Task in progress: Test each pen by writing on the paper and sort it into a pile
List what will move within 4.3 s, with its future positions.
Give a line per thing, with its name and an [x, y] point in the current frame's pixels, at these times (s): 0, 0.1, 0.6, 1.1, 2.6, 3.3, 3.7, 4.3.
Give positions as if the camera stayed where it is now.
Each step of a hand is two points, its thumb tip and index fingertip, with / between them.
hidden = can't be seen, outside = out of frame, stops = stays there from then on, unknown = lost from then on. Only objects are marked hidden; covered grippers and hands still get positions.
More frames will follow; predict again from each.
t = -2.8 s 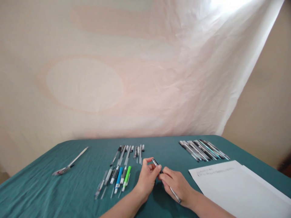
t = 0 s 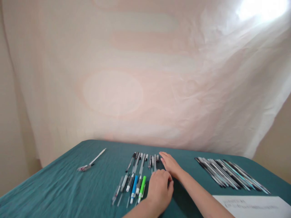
translucent white pen: [155, 162] [155, 162] [155, 160] [159, 163] [165, 171] [165, 169] [172, 165] [157, 152]
thin black ink refill: hidden hidden hidden hidden hidden [167, 163] [171, 157] [173, 160]
left hand: [171, 182]/[172, 182] [168, 180]/[168, 175] [159, 172]/[158, 172] [162, 177]/[161, 176] [158, 175]/[161, 173] [160, 172]/[161, 174] [169, 171]/[170, 170] [162, 160]/[163, 158]
right hand: [162, 159]/[158, 154] [160, 158]/[156, 152] [159, 162]/[156, 158] [163, 164]/[161, 163] [173, 177]/[171, 174] [173, 176]/[171, 174] [177, 169]/[174, 168] [176, 170]/[172, 174]

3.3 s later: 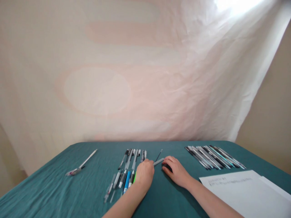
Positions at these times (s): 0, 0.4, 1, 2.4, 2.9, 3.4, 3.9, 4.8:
translucent white pen: [157, 162] [163, 157] [148, 147] [150, 160] [147, 159] [148, 159] stops
thin black ink refill: [159, 156] [162, 150] [163, 152] [161, 161] [160, 158] hidden hidden hidden
left hand: [152, 166]/[154, 167] [160, 163]/[162, 162] [152, 154]/[154, 152] [159, 161]/[160, 160] [154, 159]/[153, 157] [155, 159]/[155, 158] stops
right hand: [164, 167]/[162, 166] [167, 160]/[164, 159] [166, 162]/[163, 165] [166, 167]/[161, 161] [167, 166]/[162, 159] [170, 161]/[168, 162] [166, 170]/[166, 171] [167, 165]/[166, 165]

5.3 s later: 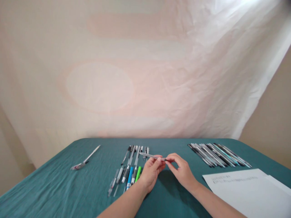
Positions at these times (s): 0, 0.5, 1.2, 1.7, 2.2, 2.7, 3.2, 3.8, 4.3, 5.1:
left hand: [161, 159]/[161, 158] [162, 159]/[162, 158] [162, 159]/[162, 157] [162, 160]/[163, 158] [162, 160]/[163, 159] [162, 160]/[163, 158] [162, 160]/[163, 158] [163, 160]/[163, 159] [163, 161]/[164, 159] [164, 160]/[167, 164]
right hand: [169, 163]/[167, 163] [168, 161]/[166, 161] [167, 163]/[165, 162] [168, 162]/[167, 169] [167, 163]/[167, 168] [167, 162]/[167, 165] [167, 163]/[167, 167] [168, 161]/[168, 169] [167, 162]/[167, 169] [170, 158]/[166, 161]

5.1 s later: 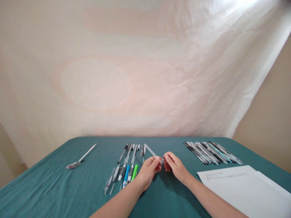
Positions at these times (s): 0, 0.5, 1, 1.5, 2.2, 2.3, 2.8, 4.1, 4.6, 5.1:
translucent white pen: [154, 154] [176, 149] [237, 158] [246, 169] [242, 169] [244, 169] [243, 169] [180, 162] [179, 169] [178, 167]
translucent white pen cap: hidden [165, 156] [165, 156] [165, 156] [165, 156] [165, 156] [165, 156] [167, 159] [163, 151] [164, 151]
small black pen end plug: hidden [182, 153] [251, 156] [265, 168] [260, 166] [261, 165] [260, 167] [189, 175] [189, 186] [190, 182]
left hand: [160, 158]/[163, 163] [172, 170]/[172, 181] [179, 178]/[174, 188] [220, 206]/[219, 187] [216, 203]/[214, 188] [216, 204]/[214, 188] [216, 203]/[213, 188] [166, 159]/[168, 155] [163, 148]/[165, 148] [165, 148]/[165, 149]
right hand: [166, 157]/[163, 159] [172, 147]/[167, 142] [221, 156]/[219, 159] [231, 167]/[230, 170] [233, 169]/[233, 173] [233, 169]/[233, 173] [233, 169]/[234, 173] [177, 163]/[175, 156] [177, 173]/[172, 162] [178, 171]/[171, 165]

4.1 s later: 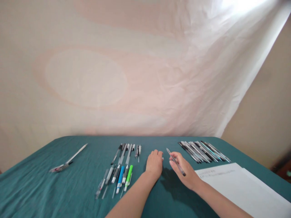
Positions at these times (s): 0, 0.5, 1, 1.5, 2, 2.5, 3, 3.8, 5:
translucent white pen: [176, 162] [175, 169] [174, 167] [175, 166] [176, 168] [177, 169] [167, 160] [186, 151] [186, 153]
translucent white pen cap: [162, 159] [158, 151] [160, 151] [163, 152] [168, 153] [169, 154] [157, 149] [179, 143] hidden
small black pen end plug: [184, 174] [185, 186] [186, 182] [185, 181] [187, 185] [187, 187] hidden hidden hidden
left hand: [161, 159]/[164, 155] [159, 148]/[161, 148] [161, 148]/[160, 149] [164, 149]/[164, 150] [175, 156]/[169, 151] [174, 156]/[169, 152] [162, 150]/[157, 146] [158, 148]/[159, 149] [148, 161]/[156, 175]
right hand: [173, 163]/[171, 156] [173, 173]/[168, 162] [174, 171]/[167, 165] [174, 170]/[167, 166] [174, 167]/[172, 172] [174, 167]/[171, 172] [173, 169]/[166, 164] [193, 156]/[195, 161] [150, 155]/[147, 155]

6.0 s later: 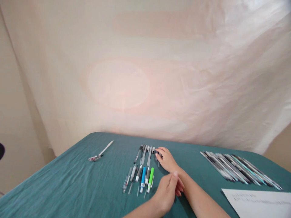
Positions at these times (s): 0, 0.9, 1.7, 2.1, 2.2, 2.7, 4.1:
clear pen barrel: hidden hidden [180, 182] [176, 172] [176, 170] [177, 168] [187, 172]
dark pen refill: [159, 162] hidden [189, 186] [189, 186] [189, 186] [189, 186] [200, 160]
left hand: [175, 170]/[185, 188] [181, 182]/[182, 186] [181, 175]/[178, 163] [175, 176]/[177, 166] [175, 173]/[176, 163] [180, 165]/[179, 161] [189, 172]/[190, 172]
right hand: [158, 154]/[155, 150] [177, 172]/[171, 165] [189, 175]/[185, 170] [188, 176]/[185, 171] [189, 174]/[186, 169] [191, 174]/[191, 171] [201, 160]/[196, 161]

